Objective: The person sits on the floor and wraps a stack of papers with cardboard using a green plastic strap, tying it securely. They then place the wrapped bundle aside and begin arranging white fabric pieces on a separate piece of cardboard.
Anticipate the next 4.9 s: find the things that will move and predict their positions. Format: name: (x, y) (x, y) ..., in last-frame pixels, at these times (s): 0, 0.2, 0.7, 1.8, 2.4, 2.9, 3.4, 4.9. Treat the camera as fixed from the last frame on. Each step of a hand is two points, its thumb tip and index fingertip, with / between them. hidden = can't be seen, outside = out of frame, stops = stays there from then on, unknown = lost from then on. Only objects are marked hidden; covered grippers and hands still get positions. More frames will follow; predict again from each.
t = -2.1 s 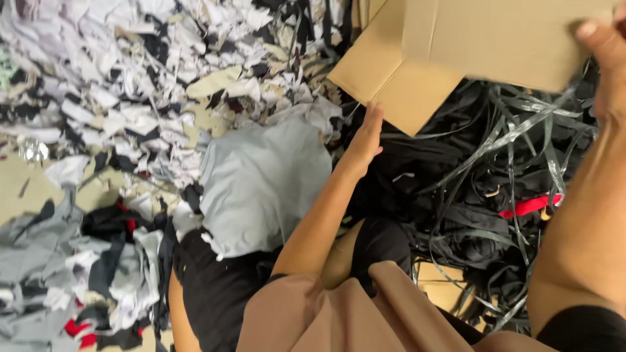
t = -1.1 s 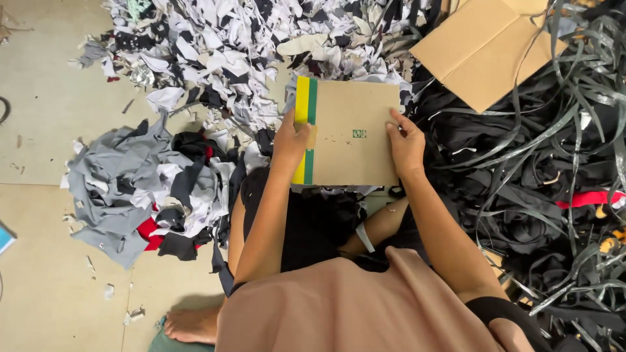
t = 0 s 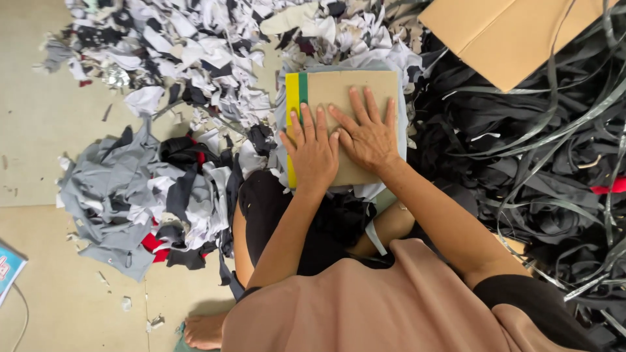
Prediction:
left hand: (336, 133)/(319, 109) (328, 132)/(314, 108) (327, 131)/(315, 109) (335, 129)/(320, 104) (341, 131)/(323, 109) (343, 131)/(322, 108) (326, 129)/(317, 103) (309, 136)/(321, 107)
right hand: (338, 130)/(330, 108) (332, 130)/(323, 108) (341, 127)/(330, 109) (340, 104)/(345, 76) (298, 77)/(290, 53) (275, 78)/(299, 86) (320, 184)/(330, 141) (375, 161)/(363, 158)

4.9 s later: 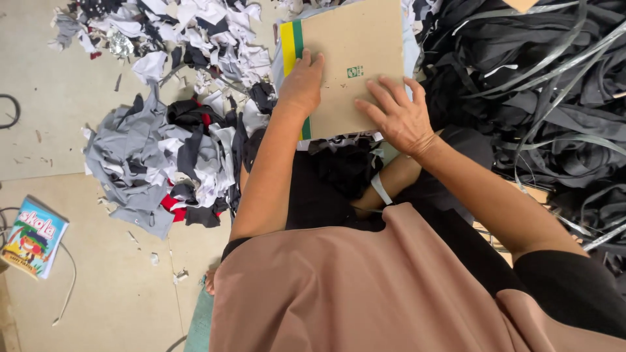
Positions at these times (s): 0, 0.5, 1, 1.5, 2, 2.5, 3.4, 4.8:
cardboard piece with yellow and green stripe: (345, 68) (345, 71) (349, 69) (350, 69) (350, 65) (348, 73) (350, 81) (341, 68)
left hand: (308, 87)/(320, 55) (307, 99)/(319, 58) (308, 88)/(324, 58) (327, 78)/(325, 60) (334, 83)/(321, 58) (337, 92)/(325, 63) (353, 89)/(334, 68) (335, 84)/(320, 54)
right hand: (373, 102)/(359, 100) (288, 144)/(279, 129) (301, 130)/(293, 126) (355, 119)/(362, 86) (407, 107)/(416, 95) (378, 63)/(409, 40) (281, 73)/(288, 69) (440, 94)/(432, 88)

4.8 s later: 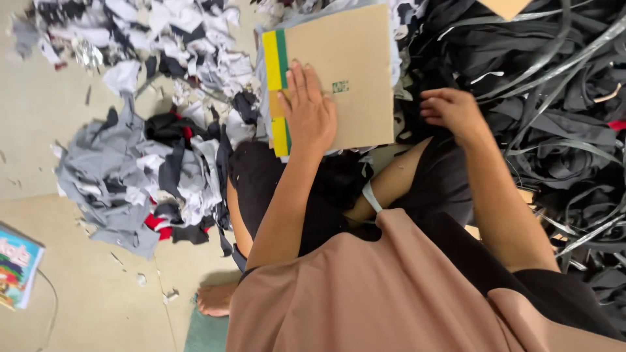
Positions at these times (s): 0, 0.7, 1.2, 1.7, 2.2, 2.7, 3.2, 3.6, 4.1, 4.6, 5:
green plastic strap: hidden (458, 37) (277, 91) (286, 98) (275, 95) (279, 90) (316, 82) (295, 98) (297, 99) (271, 108) (267, 121)
left hand: (324, 97)/(307, 67) (322, 100)/(305, 69) (341, 99)/(331, 72) (340, 81)/(328, 69) (327, 86)/(341, 79) (333, 84)/(339, 72) (326, 83)/(339, 75) (349, 94)/(347, 102) (354, 84)/(344, 69) (335, 102)/(328, 110) (342, 99)/(335, 101)
right hand: (430, 102)/(422, 96) (468, 18)/(448, 32) (286, 98)/(301, 93) (265, 124)/(285, 116) (262, 115)/(287, 107) (261, 106)/(275, 118) (230, 117)/(244, 109) (258, 80)/(258, 82) (238, 81)/(245, 76) (206, 84)/(212, 88) (249, 97)/(245, 82)

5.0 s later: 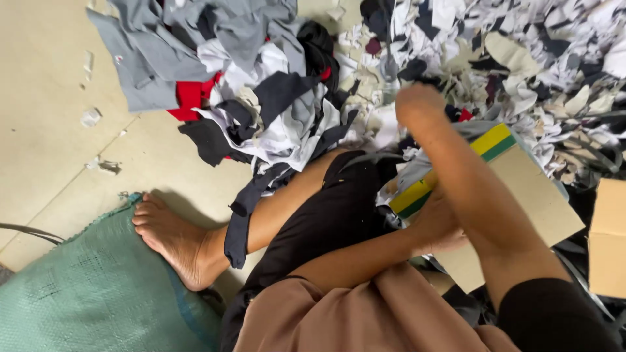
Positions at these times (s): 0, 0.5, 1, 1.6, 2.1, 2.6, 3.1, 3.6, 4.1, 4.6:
green plastic strap: (393, 156) (393, 137) (445, 200) (476, 211) (453, 195) (453, 192) (450, 193) (409, 118) (482, 208) (495, 227)
left hand: (477, 226)/(471, 221) (470, 203)/(458, 204) (479, 212)/(483, 212) (471, 206)/(477, 201) (454, 198)/(460, 200) (464, 206)/(471, 210) (459, 210)/(467, 208) (453, 211)/(459, 203) (479, 210)/(483, 206) (483, 206)/(487, 208)
right hand: (403, 124)/(410, 109) (373, 100)/(378, 109) (572, 206)/(555, 201) (485, 242)/(483, 228) (522, 182)/(525, 180) (530, 184)/(535, 173) (502, 73)/(483, 77) (404, 63)/(406, 70) (536, 220)/(544, 217) (511, 258)/(560, 237)

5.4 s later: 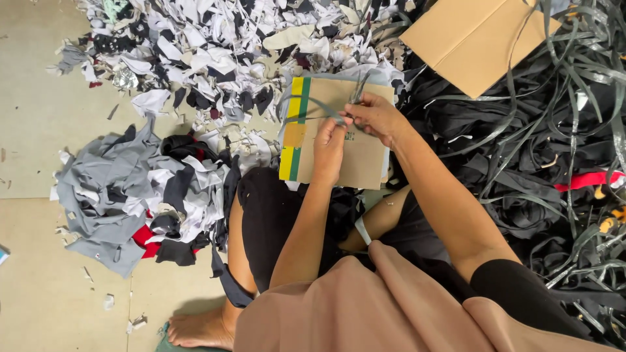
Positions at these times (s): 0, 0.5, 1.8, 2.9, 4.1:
green plastic strap: (341, 119) (332, 127) (341, 119) (331, 109) (341, 116)
left hand: (344, 125)/(352, 120) (330, 134)/(337, 133) (341, 139)/(345, 130) (321, 111)/(318, 99) (339, 130)/(333, 146)
right hand: (344, 108)/(346, 109) (362, 86)/(368, 87) (356, 70)/(369, 72) (339, 116)/(341, 112) (402, 42)/(394, 64)

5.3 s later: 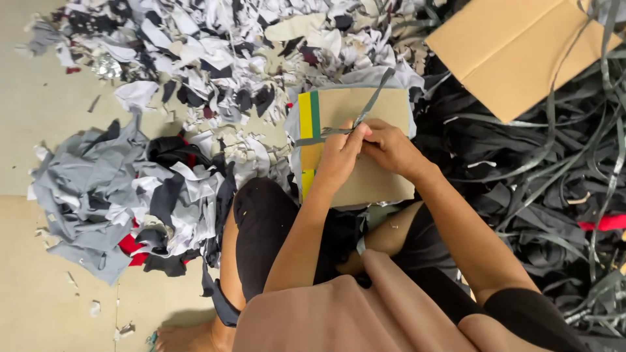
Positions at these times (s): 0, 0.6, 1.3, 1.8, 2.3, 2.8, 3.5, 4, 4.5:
green plastic strap: (352, 130) (359, 138) (371, 131) (372, 142) (372, 140) (384, 138) (363, 140) (359, 143) (370, 138)
left hand: (363, 127)/(368, 135) (361, 99)/(364, 82) (365, 140)/(368, 151) (367, 159)/(362, 168) (357, 146)/(357, 159) (371, 147)/(366, 153) (363, 147)/(360, 145) (364, 148)/(363, 151) (330, 135)/(328, 129)
right hand: (352, 149)/(351, 145) (353, 141)/(354, 137) (378, 117)/(380, 130) (381, 109)/(395, 118) (390, 129)/(396, 140) (388, 112)/(400, 122) (361, 134)/(369, 128) (361, 147)/(361, 147) (378, 135)/(378, 147)

